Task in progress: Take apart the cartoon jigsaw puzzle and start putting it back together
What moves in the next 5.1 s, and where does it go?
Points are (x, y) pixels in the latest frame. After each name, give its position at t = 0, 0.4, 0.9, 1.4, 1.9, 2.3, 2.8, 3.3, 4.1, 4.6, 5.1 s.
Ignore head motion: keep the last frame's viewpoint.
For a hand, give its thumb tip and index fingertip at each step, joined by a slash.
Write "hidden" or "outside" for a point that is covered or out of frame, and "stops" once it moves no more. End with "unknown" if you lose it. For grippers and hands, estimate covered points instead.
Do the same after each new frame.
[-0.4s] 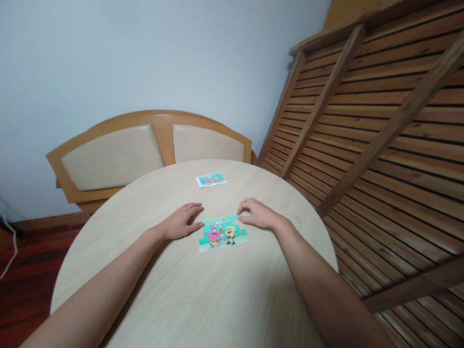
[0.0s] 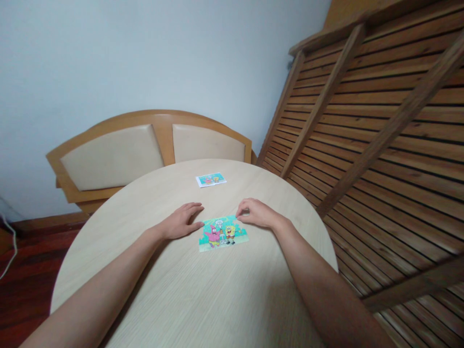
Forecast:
turquoise puzzle piece: hidden hidden hidden hidden hidden hidden (252, 212) (252, 212) (251, 216) (250, 217) (240, 215)
right hand: (239, 218)/(236, 219) (253, 214)/(250, 213) (252, 219)/(249, 217) (251, 224)/(246, 221) (253, 209)/(251, 210) (249, 207)/(245, 204) (256, 206)/(253, 205) (254, 216)/(249, 211) (254, 217)/(255, 219) (252, 220)/(252, 217) (243, 217)/(241, 217)

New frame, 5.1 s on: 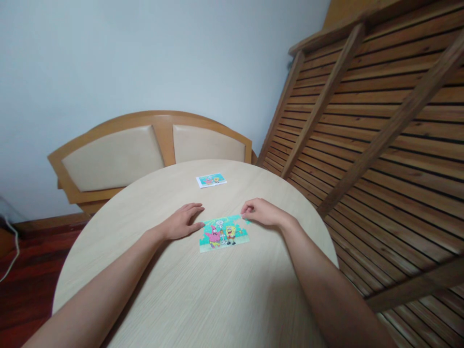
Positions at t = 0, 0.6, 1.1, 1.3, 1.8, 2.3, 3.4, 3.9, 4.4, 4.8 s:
turquoise puzzle piece: (257, 214) (257, 214) (257, 214) (257, 214) (257, 214) (257, 214) (255, 217) (252, 213) (253, 209) (249, 208)
right hand: (244, 217)/(242, 217) (241, 220)/(242, 221) (242, 221)/(240, 220) (241, 220)/(240, 220) (241, 220)/(240, 220) (259, 211)/(259, 211) (257, 221)/(254, 216) (254, 218)/(252, 215) (254, 210)/(253, 210) (248, 213)/(249, 210)

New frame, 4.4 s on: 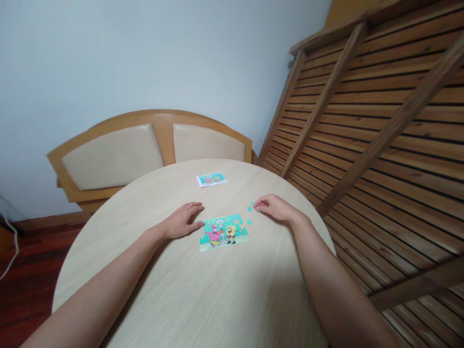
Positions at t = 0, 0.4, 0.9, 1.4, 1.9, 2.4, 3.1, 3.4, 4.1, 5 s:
turquoise puzzle piece: (254, 208) (250, 207) (236, 213) (236, 218) (236, 217) (236, 218) (237, 217) (235, 217) hidden hidden
right hand: (255, 209)/(254, 209) (249, 212)/(249, 209) (238, 217)/(234, 216) (236, 221)/(235, 221) (237, 220)/(236, 219) (237, 221)/(236, 220) (237, 219)/(238, 218) (237, 221)/(236, 218) (253, 208)/(253, 209) (252, 224)/(249, 222)

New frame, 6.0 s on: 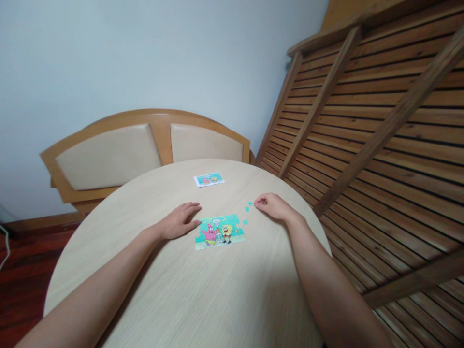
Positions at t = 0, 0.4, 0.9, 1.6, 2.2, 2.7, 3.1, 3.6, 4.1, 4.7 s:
left hand: (200, 222)/(201, 210) (202, 223)/(202, 210) (201, 228)/(201, 210) (203, 233)/(204, 210) (206, 230)/(208, 211) unknown
right hand: (257, 206)/(255, 207) (257, 207)/(255, 207) (257, 208)/(256, 208) (260, 210)/(258, 208) (248, 226)/(247, 221) (249, 226)/(244, 221) (250, 227)/(244, 222) (246, 228)/(241, 222) (244, 225)/(242, 225) (246, 206)/(245, 203)

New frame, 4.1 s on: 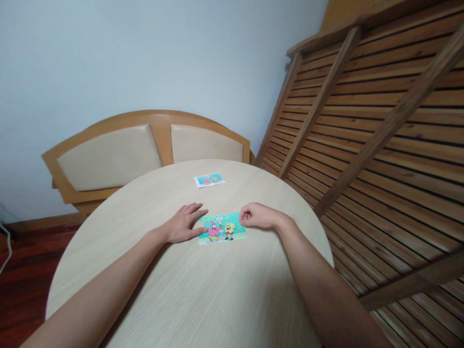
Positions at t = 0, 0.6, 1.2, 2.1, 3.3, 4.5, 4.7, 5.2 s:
cartoon jigsaw puzzle: (222, 228) (226, 228) (228, 231) (239, 220) (236, 222) (233, 225) stops
turquoise puzzle piece: hidden hidden (228, 205) (204, 218) (209, 220) (216, 219) (218, 220) (218, 221)
turquoise puzzle piece: hidden (250, 204) (231, 203) hidden (201, 223) hidden hidden hidden
left hand: (206, 230)/(207, 211) (210, 232)/(208, 211) (217, 236)/(217, 213) (203, 223)/(206, 224) (204, 226)/(204, 221) (217, 221)/(216, 219) (219, 221)/(220, 215) (220, 224)/(221, 219)
right hand: (243, 226)/(241, 225) (245, 207)/(244, 203) (229, 206)/(225, 204) (236, 219)/(237, 203) (233, 221)/(233, 207) (232, 224)/(228, 211) (232, 224)/(228, 211) unknown

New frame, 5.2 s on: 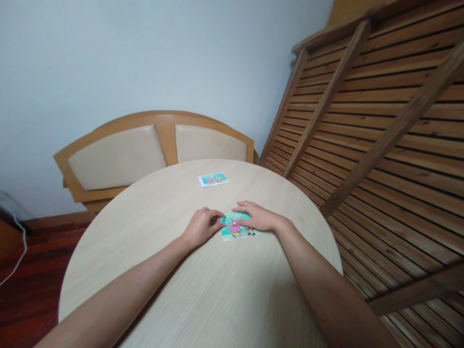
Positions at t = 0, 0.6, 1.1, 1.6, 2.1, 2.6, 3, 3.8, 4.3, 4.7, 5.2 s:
cartoon jigsaw puzzle: (238, 226) (238, 226) (238, 226) (238, 226) (238, 226) (238, 225) (238, 225) (227, 228) (226, 228) (224, 224) (220, 222)
left hand: (224, 224)/(225, 219) (224, 229)/(224, 224) (222, 226)/(223, 225) (216, 220)/(217, 218) (212, 222)/(217, 218) (211, 224)/(217, 224) (211, 224)/(212, 223) (214, 220)/(214, 222) (213, 220)/(213, 220) (212, 216)/(212, 207) (214, 218)/(218, 206)

